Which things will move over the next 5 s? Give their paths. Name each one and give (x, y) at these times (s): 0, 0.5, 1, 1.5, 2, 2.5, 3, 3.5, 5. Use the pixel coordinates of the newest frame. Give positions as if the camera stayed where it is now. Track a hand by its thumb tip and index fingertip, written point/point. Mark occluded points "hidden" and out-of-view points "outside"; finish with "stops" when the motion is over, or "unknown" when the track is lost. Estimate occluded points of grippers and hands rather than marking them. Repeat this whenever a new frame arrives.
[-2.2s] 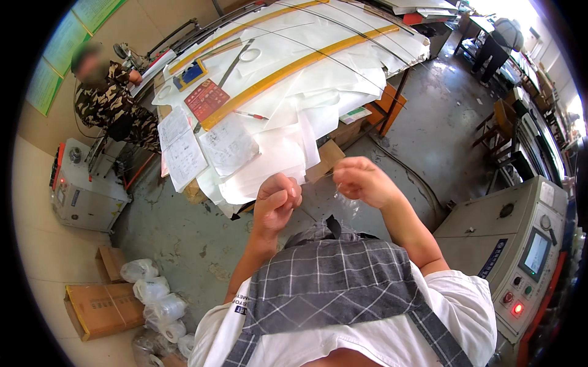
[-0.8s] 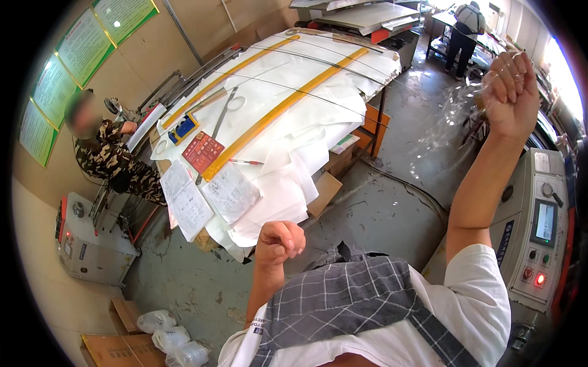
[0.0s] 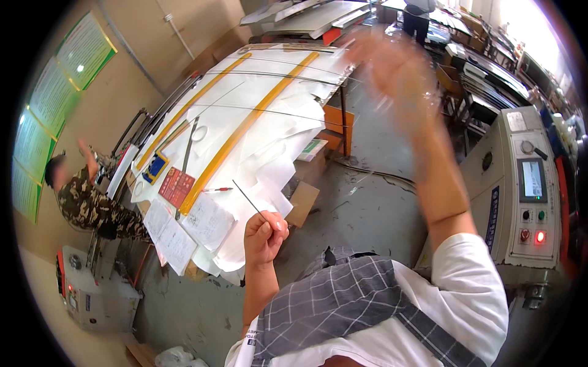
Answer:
long thin black rod: (254, 206) (243, 212) (226, 205) (205, 196) (215, 173) (237, 155) (236, 180) (235, 180) (229, 179)
clear plastic film strip: (404, 96) (319, 236) (313, 196) (356, 111) (410, 55) (355, 156) (297, 200) (293, 164) hidden
left hand: (263, 225)/(274, 231) (257, 229)/(266, 231) (244, 251)/(250, 238) (221, 231)/(225, 212) (229, 198)/(227, 182) (248, 177)/(248, 177) (258, 205)/(253, 193) (260, 215)/(254, 212) (269, 225)/(258, 223)
right hand: (366, 75)/(354, 56) (291, 201)/(305, 215) (320, 99)/(321, 120) outside outside (260, 183)/(245, 146) (265, 156)/(270, 173) (266, 66)/(260, 93) unknown

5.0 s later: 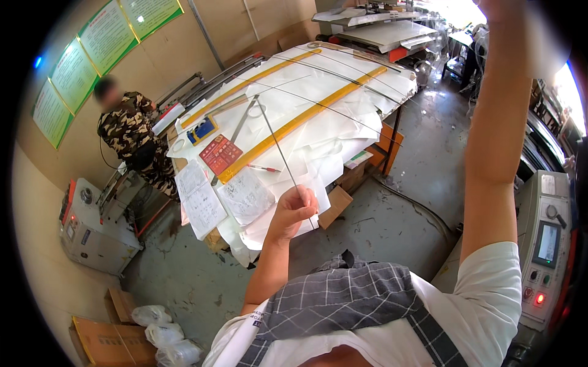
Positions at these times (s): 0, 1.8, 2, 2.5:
clear plastic film strip: hidden (344, 204) (360, 181) (395, 136)
left hand: (310, 212)/(299, 209) (312, 197)/(308, 207) stops

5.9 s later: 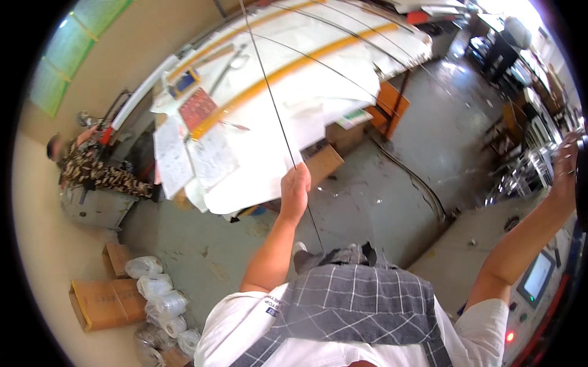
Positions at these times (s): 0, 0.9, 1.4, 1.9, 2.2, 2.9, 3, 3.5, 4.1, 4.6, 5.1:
long thin black rod: (288, 149) (196, 164) (206, 166) (256, 147) (233, 143) (264, 168) (269, 175) (247, 166) (233, 159) (192, 167) (176, 167)
clear plastic film strip: hidden (272, 221) (287, 224) (363, 151) (417, 144) (468, 151) (440, 147) (298, 207) (320, 188) (404, 137) (459, 141)
left hand: (298, 167)/(299, 186) (220, 180)/(237, 206) (228, 192)/(239, 202) (264, 185)/(262, 191) (239, 190)/(245, 198) (224, 224)/(233, 239) (239, 216)/(246, 237) (236, 196)/(255, 170) (242, 202)/(241, 203) (192, 207)/(204, 198) (182, 198)/(191, 201)

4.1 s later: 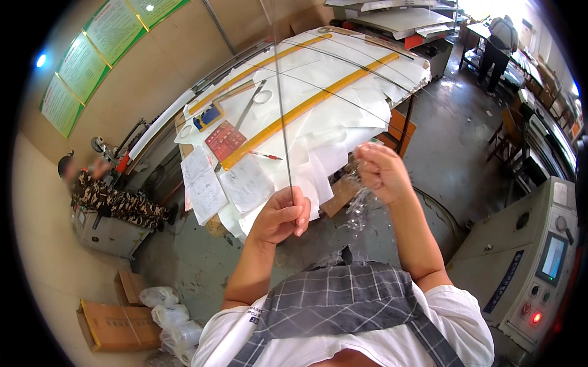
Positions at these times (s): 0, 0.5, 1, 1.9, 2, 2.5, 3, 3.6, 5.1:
long thin black rod: (289, 172) (260, 175) (239, 176) (299, 182) (291, 189) (249, 195) (315, 188) (280, 198) (282, 198)
clear plastic film strip: (358, 197) (420, 154) (466, 156) (320, 236) (341, 229) (431, 165) (379, 175) (385, 207) (373, 214)
left hand: (298, 207)/(295, 210) (257, 208)/(269, 202) (243, 203)/(250, 207) (289, 199)/(296, 206) (279, 208)/(291, 210) (248, 222)/(259, 210) (309, 205)/(314, 209) (275, 221)/(284, 216) (279, 224)/(284, 217)
right hand: (365, 150)/(360, 154) (450, 114)/(446, 114) (498, 132)/(497, 130) (329, 201)/(330, 211) (351, 172)/(353, 184) (469, 137)/(470, 141) (353, 183)/(345, 178) (417, 167)/(417, 177) (409, 175)/(409, 185)

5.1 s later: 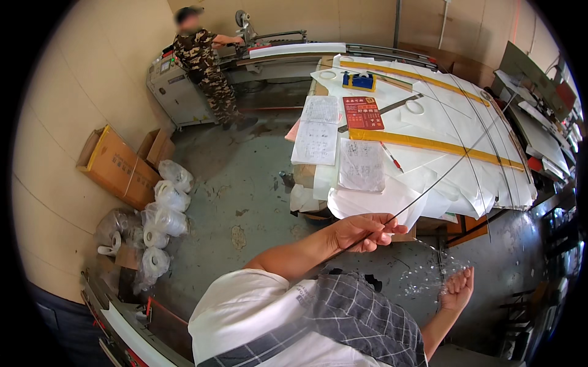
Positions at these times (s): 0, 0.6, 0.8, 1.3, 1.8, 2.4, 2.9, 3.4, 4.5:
long thin black rod: (404, 209) (395, 196) (410, 208) (393, 186) (415, 207) (392, 186) (380, 188) (410, 214) (420, 221)
clear plastic film strip: (427, 273) (460, 301) (455, 264) (423, 274) (469, 280) (417, 273) (462, 310) (403, 266) (436, 280)
left hand: (384, 227)/(391, 224) (382, 211)/(389, 208) (397, 218)/(404, 217) (372, 205)/(378, 206) (394, 221)/(400, 221) (370, 203)/(375, 204) (367, 201)/(373, 202) (394, 222)/(401, 229) (412, 230)/(418, 234)
right hand: (473, 268)/(468, 276) (497, 300)/(495, 294) (433, 243)/(430, 233) (458, 271)/(449, 284) (484, 285)/(480, 278) (447, 267)/(439, 277) (490, 317)/(488, 310) (425, 263)/(421, 277) (409, 257)/(409, 252)

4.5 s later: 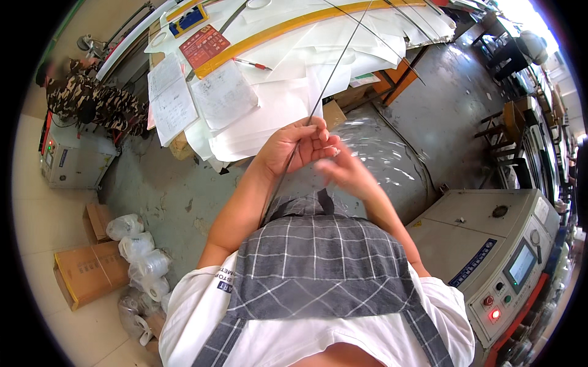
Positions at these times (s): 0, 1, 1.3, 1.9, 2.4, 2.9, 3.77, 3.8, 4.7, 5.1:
long thin black rod: (314, 110) (308, 112) (317, 119) (321, 164) (368, 57) (332, 56) (332, 82) (335, 84) (340, 73) (314, 48)
clear plastic film strip: (381, 161) (459, 182) (475, 201) (382, 182) (460, 174) (481, 171) (358, 107) (357, 115) (434, 146) (396, 126)
left hand: (312, 125)/(321, 126) (298, 130)/(309, 130) (313, 139)/(322, 143) (349, 140)/(352, 150) (365, 44)/(373, 54) (332, 34)/(345, 43) (331, 18)/(342, 29) (331, 12)/(342, 24) (320, 29)/(328, 45) outside/(326, 10)
right hand: (329, 155)/(329, 146) (509, 192)/(504, 198) (509, 197)/(506, 195) (419, 166)/(420, 187) (506, 169)/(500, 177) (522, 175)/(518, 178) (373, 48)/(372, 69) (370, 49)/(369, 69) (484, 144)/(475, 162) (435, 110)/(433, 127)

